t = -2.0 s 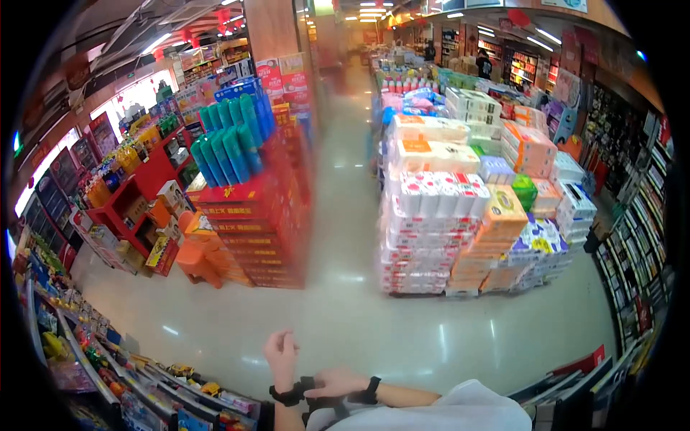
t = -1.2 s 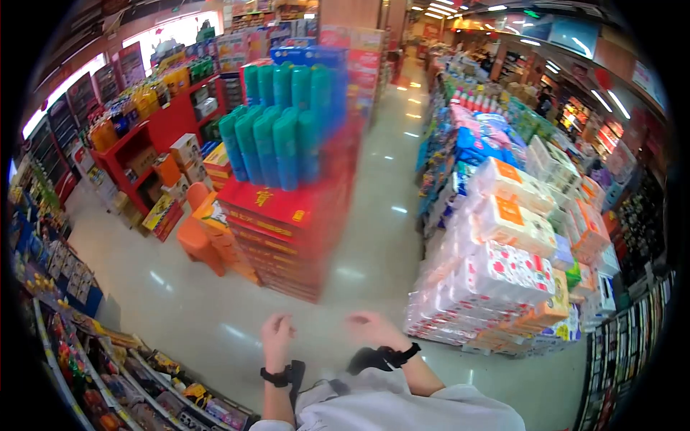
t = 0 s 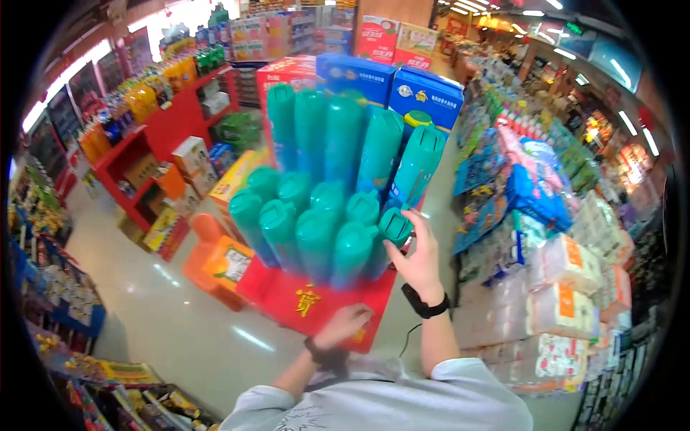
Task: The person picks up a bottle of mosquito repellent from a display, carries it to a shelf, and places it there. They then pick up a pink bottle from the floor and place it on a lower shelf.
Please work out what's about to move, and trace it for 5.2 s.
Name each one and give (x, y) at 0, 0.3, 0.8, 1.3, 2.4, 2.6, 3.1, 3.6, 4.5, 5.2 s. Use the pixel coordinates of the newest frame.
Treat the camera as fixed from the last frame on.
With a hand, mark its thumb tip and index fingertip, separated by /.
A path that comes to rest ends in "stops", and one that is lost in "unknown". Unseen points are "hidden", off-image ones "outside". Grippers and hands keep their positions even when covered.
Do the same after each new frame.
teal and blue repellent spray can: (388, 239) (403, 260) (400, 303) outside hidden hidden hidden hidden hidden hidden
left hand: (371, 313)/(371, 314) (367, 327)/(370, 327) (353, 338)/(365, 339) (369, 427)/(376, 429) unknown
right hand: (389, 243)/(407, 213) (384, 265)/(403, 233) (380, 321)/(415, 301) outside unknown

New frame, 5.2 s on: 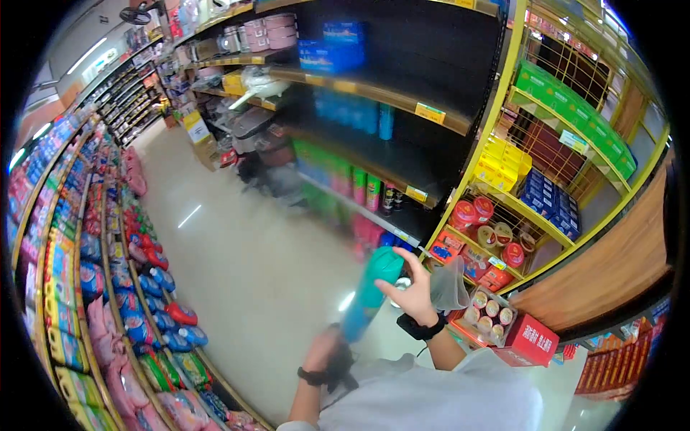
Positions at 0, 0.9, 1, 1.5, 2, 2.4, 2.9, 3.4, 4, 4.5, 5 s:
teal and blue repellent spray can: (370, 293) (380, 150) (383, 140) (391, 137) hidden hidden hidden hidden hidden hidden hidden
left hand: (337, 333)/(343, 339) (351, 173)/(354, 178) (352, 160)/(356, 165) (377, 141)/(377, 140) (391, 131)/(396, 132) (388, 131)/(393, 135) (378, 142)/(383, 148) (386, 182)/(387, 187) (415, 272)/(413, 278) (457, 363)/(453, 367) (518, 390)/(514, 394)
right hand: (379, 282)/(394, 251) (390, 131)/(405, 121) (398, 122)/(410, 116) (424, 129)/(428, 129) (417, 121)/(421, 122) (415, 123)/(420, 124) (402, 137)/(409, 137) (396, 200)/(404, 200) (337, 369)/(340, 371) (367, 421)/(369, 422) (478, 429)/(477, 429)

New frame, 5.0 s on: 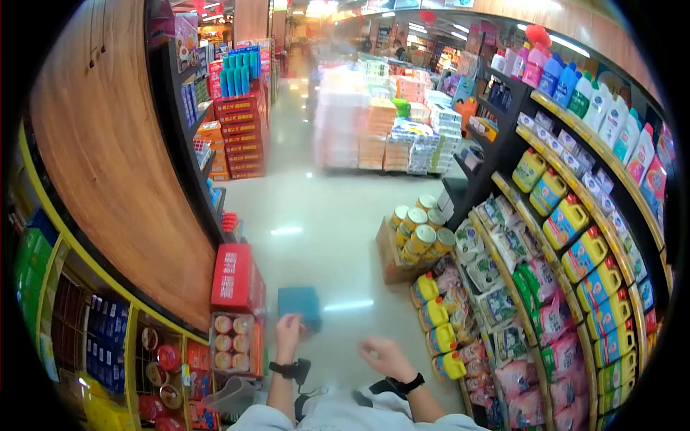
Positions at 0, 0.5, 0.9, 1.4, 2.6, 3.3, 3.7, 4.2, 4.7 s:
left hand: (296, 319)/(300, 319) (302, 260)/(305, 259) (330, 209)/(333, 211) (324, 178)/(326, 179) (279, 129)/(280, 131) (254, 112)/(256, 113) (243, 111)/(245, 112) (243, 94)/(244, 95) (242, 90)/(244, 91)
right hand: (360, 352)/(360, 347) (377, 265)/(375, 262) (394, 207)/(391, 207) (374, 162)/(372, 163) (314, 111)/(313, 113) (280, 97)/(280, 99) (269, 97)/(269, 98) (261, 76)/(261, 76) (244, 66)/(247, 61)

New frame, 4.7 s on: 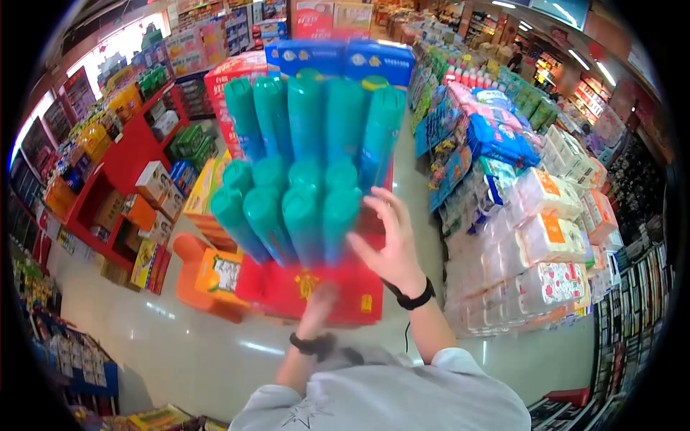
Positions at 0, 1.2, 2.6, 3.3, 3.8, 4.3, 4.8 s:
teal and blue repellent spray can: (339, 224) (411, 356) outside hidden hidden hidden hidden
left hand: (332, 294)/(336, 286) (403, 339)/(415, 338) outside unknown
right hand: (354, 236)/(369, 200) (415, 398)/(443, 388) unknown

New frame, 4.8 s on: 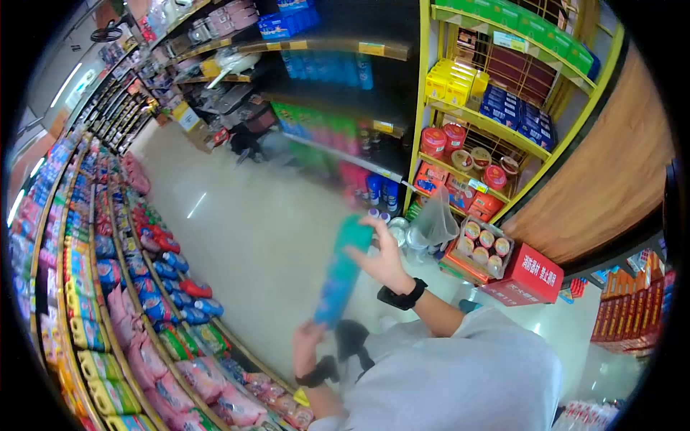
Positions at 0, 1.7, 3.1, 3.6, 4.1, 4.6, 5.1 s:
teal and blue repellent spray can: (343, 272) (365, 91) hidden hidden hidden hidden hidden
left hand: (323, 324)/(323, 324) (354, 98)/(358, 99) (353, 87)/(360, 89) (343, 88)/(350, 92) (322, 86)/(328, 90) (318, 166)/(319, 170) (345, 202)/(349, 202)
right hand: (348, 249)/(359, 221) (384, 72)/(392, 69) (380, 75)/(388, 71) (380, 76)/(388, 71) (371, 71)/(378, 64) (351, 197)/(354, 197) (345, 230)/(351, 230)

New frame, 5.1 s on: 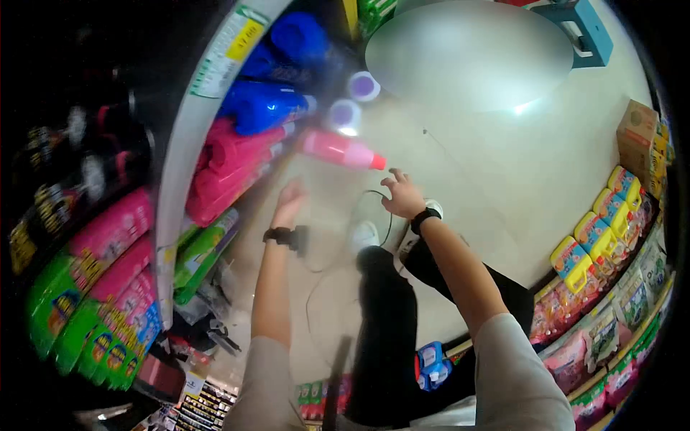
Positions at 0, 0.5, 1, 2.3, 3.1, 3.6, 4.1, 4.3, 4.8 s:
pink bottle with red cap: (343, 151) (337, 155) (311, 159) hidden hidden hidden hidden hidden hidden
left hand: (308, 191)/(301, 176) (345, 184)/(336, 162) (310, 180)/(301, 162) unknown
right hand: (387, 199)/(384, 182) (371, 187)/(363, 176) (310, 184)/(301, 171) (611, 390)/(611, 389) unknown

